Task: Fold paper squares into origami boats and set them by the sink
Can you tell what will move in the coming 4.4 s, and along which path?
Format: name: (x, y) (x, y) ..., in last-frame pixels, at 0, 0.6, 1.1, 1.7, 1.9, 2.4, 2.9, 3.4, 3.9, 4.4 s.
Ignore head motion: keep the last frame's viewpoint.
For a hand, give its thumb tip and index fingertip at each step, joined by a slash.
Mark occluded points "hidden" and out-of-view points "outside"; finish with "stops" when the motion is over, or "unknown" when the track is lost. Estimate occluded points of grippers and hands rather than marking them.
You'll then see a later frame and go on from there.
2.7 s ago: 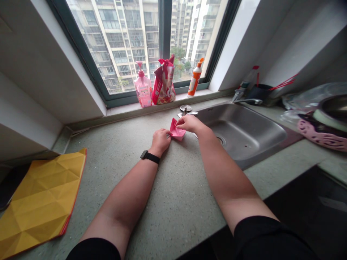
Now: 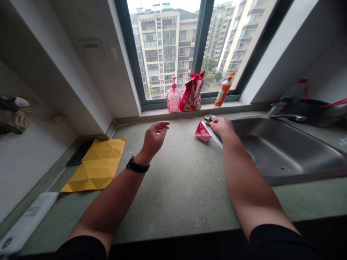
golden yellow paper square: (99, 165) (99, 165) (99, 165) (99, 161) (98, 161) (98, 161) (96, 162) (112, 150) (157, 157) (156, 159)
left hand: (166, 127)/(170, 124) (101, 170)/(104, 167) (110, 191)/(109, 180) (106, 187)/(106, 183) (106, 187)/(105, 185) (105, 186)/(105, 186) (100, 181)/(101, 183) (114, 163)/(117, 163) (167, 186)/(172, 181) (167, 206)/(177, 191)
right hand: (210, 124)/(208, 126) (145, 162)/(143, 164) (121, 188)/(114, 182) (120, 190)/(111, 184) (120, 190)/(111, 185) (120, 189)/(111, 185) (119, 191)/(110, 187) (137, 148)/(130, 154) (167, 151)/(168, 142) (154, 167)/(149, 168)

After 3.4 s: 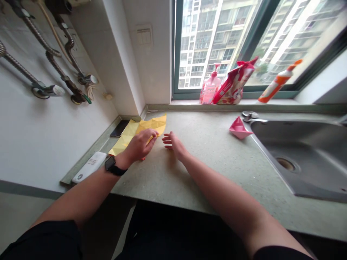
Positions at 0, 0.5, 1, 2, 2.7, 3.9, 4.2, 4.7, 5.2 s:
golden yellow paper square: (151, 128) (186, 144) (187, 145) (187, 148) stops
left hand: (155, 139)/(156, 139) (197, 170)/(202, 166) (195, 186)/(206, 177) (195, 191)/(207, 177) (194, 189)/(207, 178) (214, 209)/(225, 196) (198, 194)/(210, 181) (180, 184)/(187, 163) (172, 172)/(176, 166)
right hand: (170, 132)/(162, 136) (195, 140)/(197, 132) (183, 151)/(177, 152) (184, 126)/(185, 117) (187, 137)/(186, 129) (195, 143)/(192, 138) (196, 144)/(192, 138) (198, 144)/(193, 139) (200, 143)/(196, 139)

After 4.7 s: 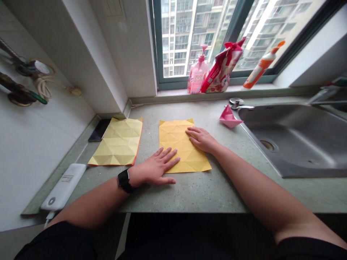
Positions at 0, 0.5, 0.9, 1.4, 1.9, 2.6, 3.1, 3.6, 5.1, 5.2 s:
golden yellow paper square: (181, 144) (181, 145) (180, 145) (176, 144) (177, 146) (176, 146) (176, 144) (173, 145) stops
left hand: (176, 186)/(181, 160) (166, 174)/(170, 167) (163, 159)/(164, 160) (153, 140)/(152, 141) (154, 139)/(153, 140) (167, 154)/(172, 146) (170, 155)/(173, 146) (173, 154)/(173, 144) (174, 154)/(172, 138) (174, 154)/(172, 139)
right hand: (189, 138)/(184, 133) (192, 137)/(187, 132) (192, 138)/(187, 138) (199, 133)/(189, 144) (196, 134)/(193, 140) (192, 134)/(190, 138) (189, 133)/(186, 124) (174, 151)/(172, 140) (176, 149)/(175, 133) (174, 154)/(171, 138)

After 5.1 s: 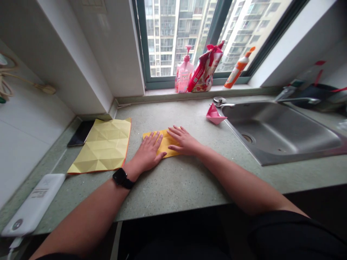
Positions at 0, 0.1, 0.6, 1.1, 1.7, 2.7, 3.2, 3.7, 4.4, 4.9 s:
left hand: (165, 153)/(163, 137) (165, 153)/(162, 139) (162, 157)/(158, 140) (159, 149)/(161, 149) (162, 151)/(163, 153) (149, 137)/(144, 133) (160, 148)/(160, 140) (168, 161)/(166, 145) (150, 157)/(163, 151) (155, 157)/(163, 154)
right hand: (167, 148)/(165, 132) (165, 153)/(162, 137) (173, 142)/(173, 130) (179, 137)/(172, 133) (178, 134)/(173, 137) (176, 137)/(174, 133) (181, 134)/(178, 127) (172, 151)/(166, 145) (177, 143)/(174, 145) (178, 141)/(175, 145)

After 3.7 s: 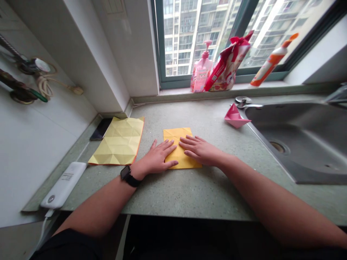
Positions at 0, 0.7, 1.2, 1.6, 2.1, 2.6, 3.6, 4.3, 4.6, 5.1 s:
left hand: (178, 163)/(177, 146) (160, 156)/(173, 152) (165, 157)/(173, 155) (172, 172)/(176, 160) (169, 172)/(177, 164) (168, 159)/(173, 159) (171, 150)/(170, 153) (163, 145)/(160, 149) (170, 149)/(173, 141) (178, 158)/(179, 146)
right hand: (183, 153)/(177, 145) (189, 145)/(185, 147) (190, 143)/(186, 147) (190, 143)/(186, 146) (190, 143)/(186, 146) (191, 140)/(187, 146) (193, 147)/(191, 146) (183, 151)/(177, 142) (180, 153)/(175, 146) (182, 147)/(183, 135)

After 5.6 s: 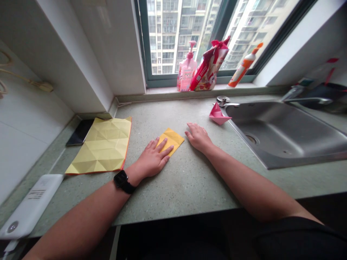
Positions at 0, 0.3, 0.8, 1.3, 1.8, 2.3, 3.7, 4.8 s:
golden yellow paper square: (170, 142) (167, 141) (166, 141) (166, 143) (165, 144) (165, 145) (163, 142) (164, 144)
left hand: (168, 158)/(173, 148) (170, 158)/(172, 146) (174, 164)/(177, 149) (170, 173)/(174, 153) (159, 187)/(167, 161) (149, 147)/(148, 144) (167, 160)/(166, 159) (164, 159)/(170, 149)
right hand: (186, 131)/(185, 123) (176, 146)/(170, 144) (179, 148)/(170, 147) (183, 156)/(170, 152) (192, 151)/(175, 143) (186, 148)/(173, 146) (175, 154)/(166, 155) (180, 143)/(173, 136)

